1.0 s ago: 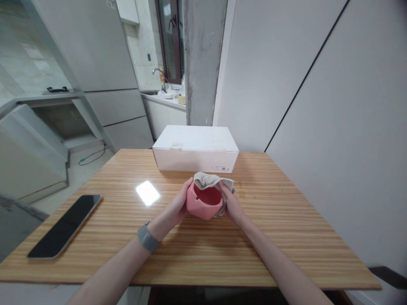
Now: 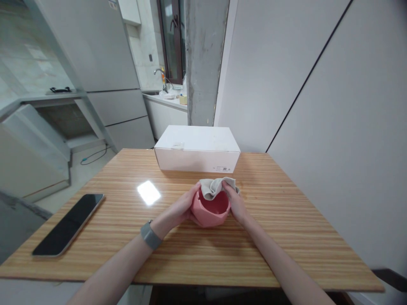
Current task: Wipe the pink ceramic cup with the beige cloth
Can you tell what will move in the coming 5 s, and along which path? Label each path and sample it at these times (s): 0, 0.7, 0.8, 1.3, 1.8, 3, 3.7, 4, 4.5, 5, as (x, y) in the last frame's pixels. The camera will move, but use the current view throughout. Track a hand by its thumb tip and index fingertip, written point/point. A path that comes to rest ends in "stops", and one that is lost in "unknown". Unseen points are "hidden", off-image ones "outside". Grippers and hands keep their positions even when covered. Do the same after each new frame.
pink ceramic cup: (211, 208) (205, 189) (210, 192) (212, 203) (211, 192) (203, 184) (205, 187) (209, 189) (203, 184) (212, 195)
beige cloth: (222, 181) (219, 182) (222, 180) (218, 183) (224, 179) hidden (219, 208) (223, 203) (217, 207) (240, 184)
left hand: (200, 183)/(211, 191) (198, 180)/(206, 174) (200, 181)/(209, 178) (201, 186)/(208, 189) (198, 181)/(209, 181) (214, 198)/(197, 170) (212, 209)/(192, 168) (217, 213)/(197, 169) (215, 203)/(191, 169) (219, 217)/(202, 177)

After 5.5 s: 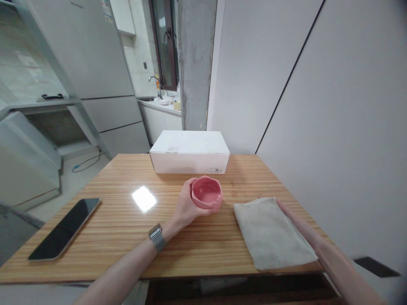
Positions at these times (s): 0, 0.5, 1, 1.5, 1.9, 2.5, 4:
pink ceramic cup: (207, 193) (230, 190) (248, 184) stops
left hand: (214, 210)/(200, 180) (240, 206)/(226, 177) (259, 198)/(242, 174) (256, 196)/(234, 171) (195, 221)/(194, 227) (194, 229)/(193, 237) (195, 229)/(192, 237)
right hand: (274, 202)/(258, 213) (276, 222)/(271, 209) (277, 223)/(270, 209) (277, 218)/(272, 205) (209, 228)/(208, 237) (206, 229)/(205, 239) (205, 229)/(204, 240)

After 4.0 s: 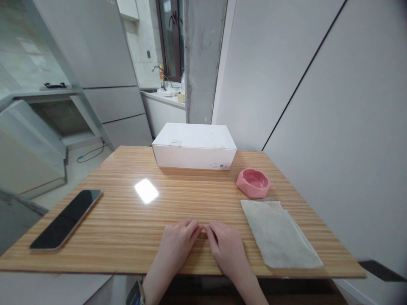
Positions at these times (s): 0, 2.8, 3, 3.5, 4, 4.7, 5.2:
pink ceramic cup: (253, 183) (158, 175) stops
beige cloth: (278, 233) (280, 231) (280, 232) (230, 230) (146, 234) (125, 234) (125, 234)
left hand: (198, 227)/(195, 235) (166, 178)/(150, 162) (165, 178)/(150, 163) (201, 219)/(199, 196) (135, 228)/(138, 211) (196, 228)/(195, 236) (196, 227)/(195, 235)
right hand: (209, 227)/(207, 238) (257, 256)/(269, 243) (261, 261)/(266, 246) (220, 250)/(218, 238) (235, 251)/(230, 236) (210, 226)/(211, 236) (210, 228)/(210, 238)

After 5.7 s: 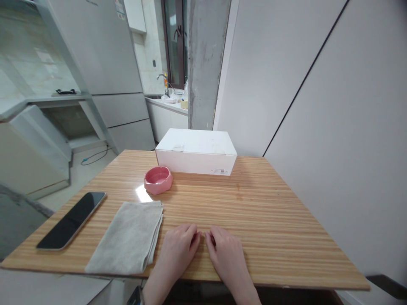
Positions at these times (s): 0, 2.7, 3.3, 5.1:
pink ceramic cup: (158, 180) (205, 181) (201, 181) (203, 192)
beige cloth: (128, 236) (128, 236) (122, 254) hidden
left hand: (195, 232)/(195, 240) (213, 196)/(202, 166) (126, 286)/(145, 251) (199, 177)/(202, 174)

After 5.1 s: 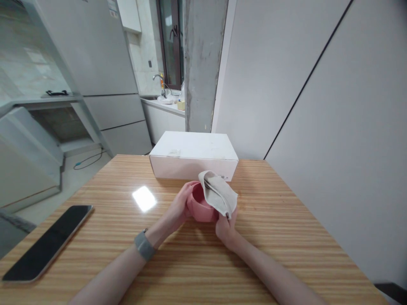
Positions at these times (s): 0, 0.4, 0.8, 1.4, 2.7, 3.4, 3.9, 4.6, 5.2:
pink ceramic cup: (202, 204) (198, 202) (194, 199) (193, 205) (190, 214) (193, 211) (198, 207) (200, 204) (202, 202)
beige cloth: hidden (213, 218) (205, 206) (208, 215) (207, 221) (210, 222) (215, 214) (207, 219) (217, 206)
left hand: (197, 188)/(200, 183) (192, 188)/(209, 197) (193, 188)/(200, 187) (187, 184)/(203, 193) (195, 192)/(203, 199) (191, 189)/(201, 199) (200, 199)/(208, 197) unknown

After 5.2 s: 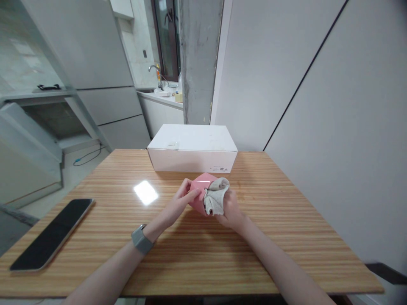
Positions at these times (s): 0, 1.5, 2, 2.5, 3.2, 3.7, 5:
pink ceramic cup: (202, 192) (201, 195) (197, 199) (192, 191) (200, 204) (193, 188) (206, 191)
beige cloth: (216, 197) (217, 202) (211, 211) (226, 181) (209, 177) (209, 180) (221, 173)
left hand: (198, 188)/(196, 192) (198, 186)/(207, 187) (196, 183)/(204, 187) (181, 176)/(195, 174) (188, 179)/(212, 197) (182, 176)/(194, 174) (199, 191)/(198, 175)
right hand: (209, 209)/(203, 203) (209, 215)/(203, 206) (204, 224)/(197, 216) (227, 184)/(225, 172) (215, 180)/(206, 178) (211, 187)/(203, 182) (226, 176)/(221, 170)

